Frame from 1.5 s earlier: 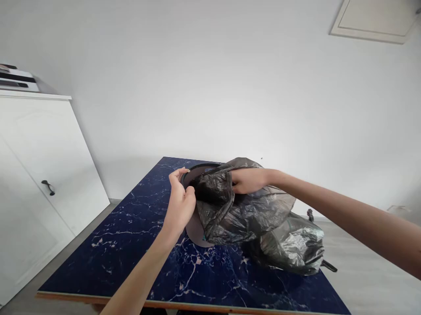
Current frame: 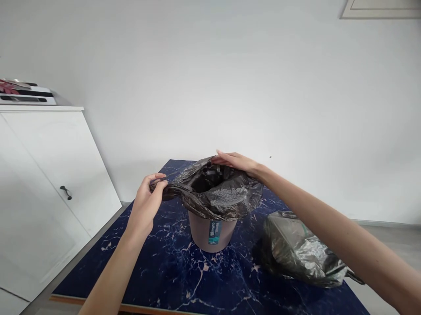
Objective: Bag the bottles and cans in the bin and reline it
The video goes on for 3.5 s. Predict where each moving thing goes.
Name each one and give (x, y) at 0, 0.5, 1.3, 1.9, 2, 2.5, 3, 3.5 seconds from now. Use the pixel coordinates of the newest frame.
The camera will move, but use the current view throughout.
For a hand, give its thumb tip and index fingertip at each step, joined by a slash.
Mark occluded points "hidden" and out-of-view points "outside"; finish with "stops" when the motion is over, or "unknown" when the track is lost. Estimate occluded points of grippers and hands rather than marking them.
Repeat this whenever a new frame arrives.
mauve plastic waste bin: (212, 219) (212, 219) (212, 219) (212, 219) (212, 219) (217, 208) (256, 190) (250, 189)
empty black bin liner: (216, 188) (215, 192) (210, 197) (209, 202) (209, 202) (219, 195) (259, 177) (256, 178)
left hand: (167, 180)/(165, 177) (170, 192)/(165, 190) (191, 229)/(195, 230) (190, 227)/(172, 198) (193, 215)/(167, 185) (205, 237)/(193, 203) (189, 245)/(190, 226) (180, 254)/(183, 235)
right hand: (216, 153)/(210, 163) (231, 160)/(224, 166) (241, 214)/(235, 189) (258, 214)/(249, 194) (249, 210)/(238, 181) (237, 205)/(238, 199) (266, 182)/(271, 182) (264, 199)/(289, 173)

